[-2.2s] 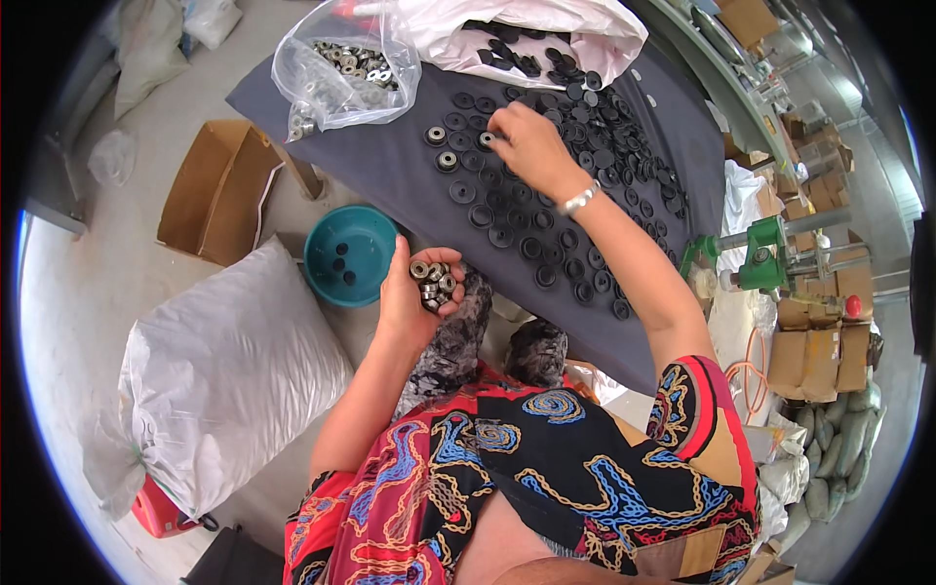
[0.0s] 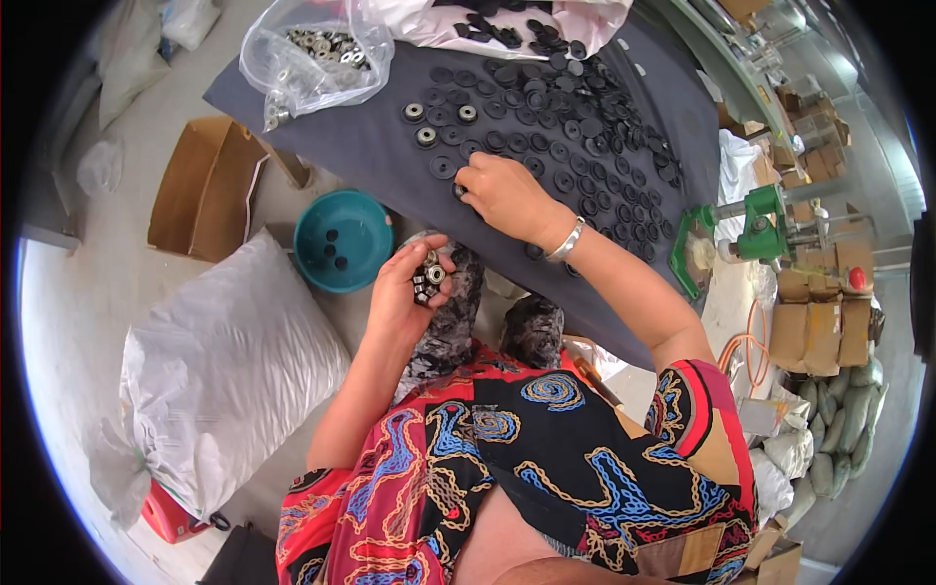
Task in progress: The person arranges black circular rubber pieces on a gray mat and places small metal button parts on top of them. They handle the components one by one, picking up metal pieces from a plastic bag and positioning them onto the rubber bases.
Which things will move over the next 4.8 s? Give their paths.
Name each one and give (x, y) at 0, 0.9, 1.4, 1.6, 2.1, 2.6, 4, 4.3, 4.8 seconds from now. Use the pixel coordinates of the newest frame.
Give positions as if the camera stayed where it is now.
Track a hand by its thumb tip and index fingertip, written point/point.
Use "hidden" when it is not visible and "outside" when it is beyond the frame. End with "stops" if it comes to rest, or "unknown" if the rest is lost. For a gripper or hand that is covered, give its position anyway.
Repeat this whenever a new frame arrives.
first handful of metal button parts: (429, 279) (452, 295) (439, 280) (440, 278) (443, 277) (458, 291) (442, 278) (432, 275) (429, 268)
round metal button part: hidden (469, 260) (504, 144) (497, 138) stops
round metal button part: hidden hidden hidden hidden hidden (465, 262) (493, 88) (486, 83) (483, 85)
left hand: (419, 243)/(441, 239) (460, 256)/(472, 262) (434, 250)/(452, 232) (437, 251)/(453, 233) (442, 248)/(453, 241) (465, 260)/(469, 230) (442, 256)/(449, 237) (437, 251)/(436, 236) (427, 243)/(434, 222)
right hand: (469, 197)/(465, 185) (477, 275)/(471, 259) (510, 152)/(507, 140) (503, 145)/(501, 136) (500, 147)/(502, 138) (473, 273)/(470, 266) (497, 95)/(493, 85) (488, 90)/(486, 80) (486, 91)/(484, 82)

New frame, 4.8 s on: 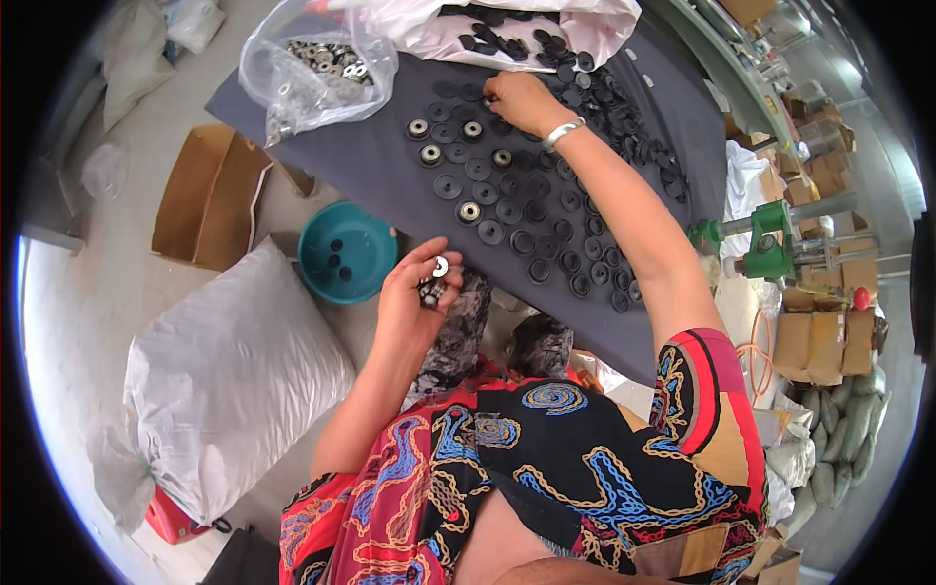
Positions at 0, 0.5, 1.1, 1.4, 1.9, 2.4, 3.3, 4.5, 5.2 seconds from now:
first handful of metal button parts: (433, 287) (448, 301) (447, 301) (433, 292) (429, 290) (430, 291) (479, 322) (451, 308) (449, 312)
round metal button part: hidden hidden (452, 260) (520, 118) (520, 113) (519, 105) (520, 113) stops
left hand: (432, 262)/(439, 240) (449, 273)/(461, 247) (447, 258)/(453, 260) (426, 251)/(442, 250) (425, 255)/(438, 249) (424, 256)/(438, 250) (474, 266)/(500, 277) (457, 270)/(470, 272) (455, 274)/(467, 274)
right hand: (493, 104)/(491, 95) (468, 289)/(469, 274) (467, 274)/(460, 254) (524, 125)/(521, 114) (520, 118)/(521, 111) (519, 113)/(519, 104) (490, 312)/(491, 298) (550, 164)/(548, 152) (543, 163)/(547, 155)

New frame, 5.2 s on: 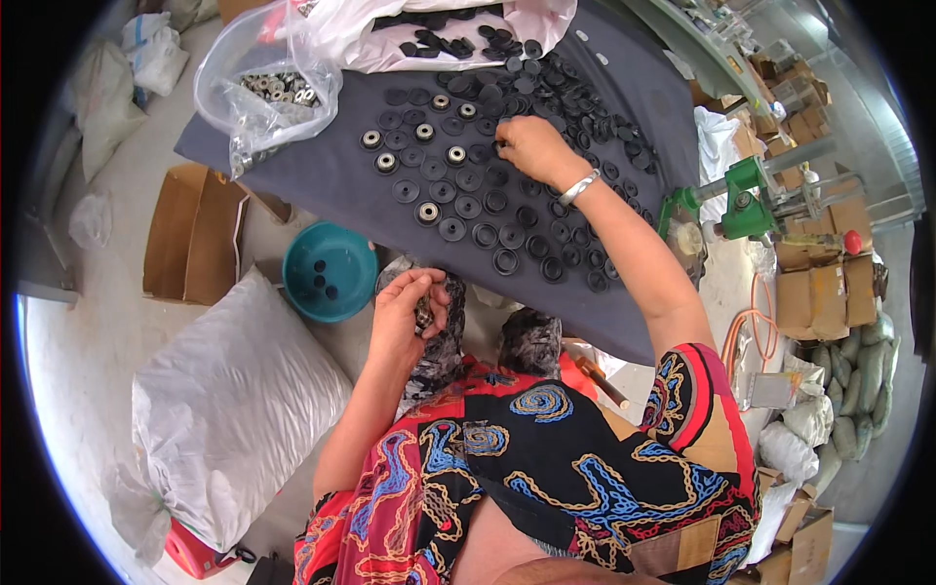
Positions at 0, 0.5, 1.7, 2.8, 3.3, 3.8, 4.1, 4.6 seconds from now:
first handful of metal button parts: (424, 314) (425, 306) (441, 336) (430, 312) (463, 336) (464, 344) (445, 339) (438, 339)
round metal button part: hidden hidden (474, 296) (490, 192) (497, 199) stops
round metal button part: hidden hidden hidden hidden hidden (473, 329) (493, 225) (482, 224)
left hand: (424, 276)/(437, 275) (419, 266)/(436, 267) (432, 289)/(453, 301) (412, 271)/(438, 279) (447, 283)/(472, 296) (449, 288)/(478, 300) (430, 286)/(459, 291) (425, 290)/(451, 294)
right hand: (501, 154)/(504, 146) (499, 154)/(501, 143) (478, 299)/(474, 282) (495, 193)/(500, 189) (482, 332)/(466, 323) (487, 336)/(483, 324) (498, 230)/(496, 217) (487, 228)/(486, 219)

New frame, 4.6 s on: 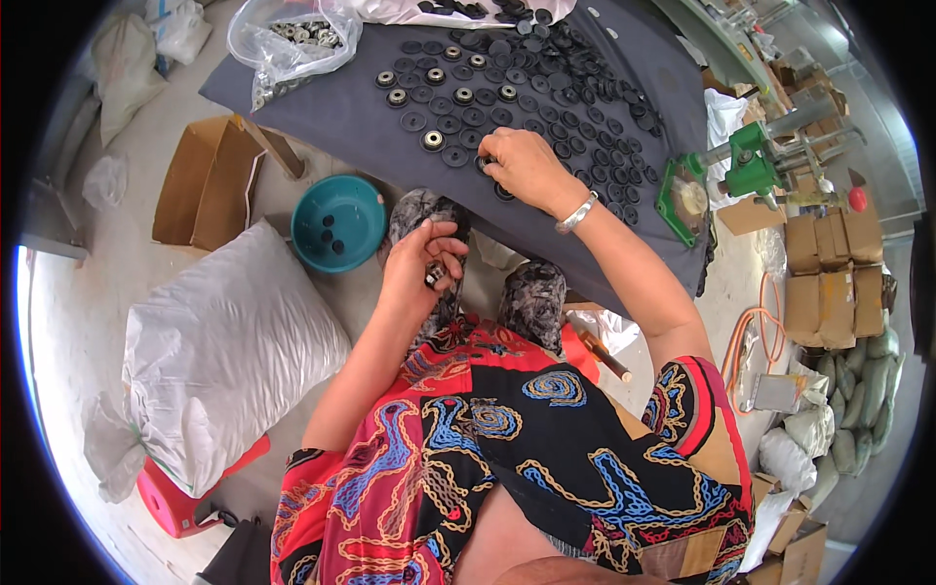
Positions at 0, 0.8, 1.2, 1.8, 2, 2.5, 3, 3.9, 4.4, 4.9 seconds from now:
first handful of metal button parts: (434, 273) (455, 275) (465, 276) (449, 268) (447, 268) (451, 261) (456, 261) (464, 260) (436, 248) (433, 247)
round metal button part: hidden hidden (477, 244) (505, 186) (502, 187) (505, 182) stops
round metal button part: hidden hidden hidden hidden hidden hidden hidden (478, 235) (537, 148) (532, 145)
left hand: (425, 221)/(451, 229) (437, 215)/(468, 221) (466, 236)/(478, 255) (452, 232)/(464, 239) (448, 231)/(461, 239) (434, 221)/(460, 229) (449, 220)/(476, 224) (466, 232)/(469, 240) (434, 219)/(444, 225) (434, 221)/(443, 226)
right hand: (489, 166)/(489, 158) (464, 276)/(461, 267) (484, 256)/(482, 244) (509, 194)/(511, 186) (509, 191)/(513, 189) (494, 212)/(493, 196) (485, 273)/(483, 265) (477, 245)/(474, 227) (538, 157)/(534, 144) (533, 151)/(531, 142)

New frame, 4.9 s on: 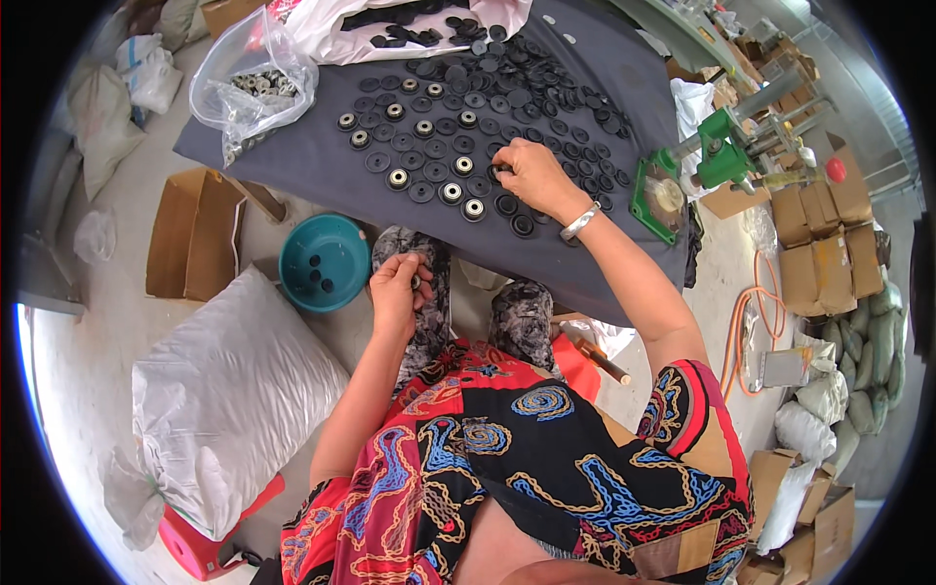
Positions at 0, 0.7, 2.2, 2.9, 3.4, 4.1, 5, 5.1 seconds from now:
round metal button part: hidden (418, 275) (506, 205) stops
left hand: (413, 256)/(422, 259) (410, 250)/(424, 251) (421, 261)/(432, 258) (268, 110)/(277, 107) (276, 102)/(274, 93) (282, 84)/(273, 80) (223, 72)/(217, 67) (214, 76)/(222, 64)
right hand: (501, 174)/(499, 164) (498, 175)/(497, 164) (508, 210)/(508, 199) (623, 252)/(624, 244) (596, 254)/(599, 249) (599, 263)/(605, 262) (588, 252)/(595, 256) (592, 255)/(598, 259)

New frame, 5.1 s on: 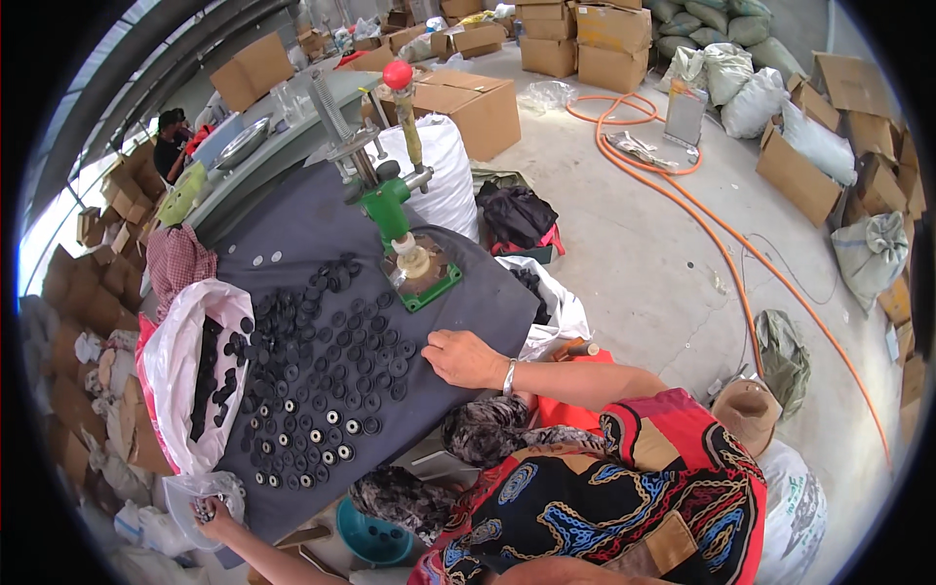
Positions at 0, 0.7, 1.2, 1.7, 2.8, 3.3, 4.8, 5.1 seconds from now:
second handful of metal button parts: (205, 509) (409, 487) (421, 472) (421, 476) (414, 477) (424, 481) (440, 475) (429, 479)
round metal button part: hidden hidden hidden hidden (415, 488) (374, 411) (369, 423) (369, 423)
round metal button part: hidden hidden hidden hidden hidden hidden (427, 464) (388, 406)
left hand: (191, 510)/(186, 500) (381, 479)/(390, 470) (396, 471)/(402, 458) (397, 476)/(401, 461) (390, 472)/(390, 457) (402, 477)/(404, 464) (416, 462)/(422, 448) (404, 472)/(412, 459)
right hand: (435, 363)/(440, 360) (439, 351)/(439, 351) (445, 485)/(426, 485) (452, 492)/(435, 494) (429, 483)/(411, 478) (379, 409)/(373, 406) (431, 465)/(421, 463) (395, 408)/(385, 400)

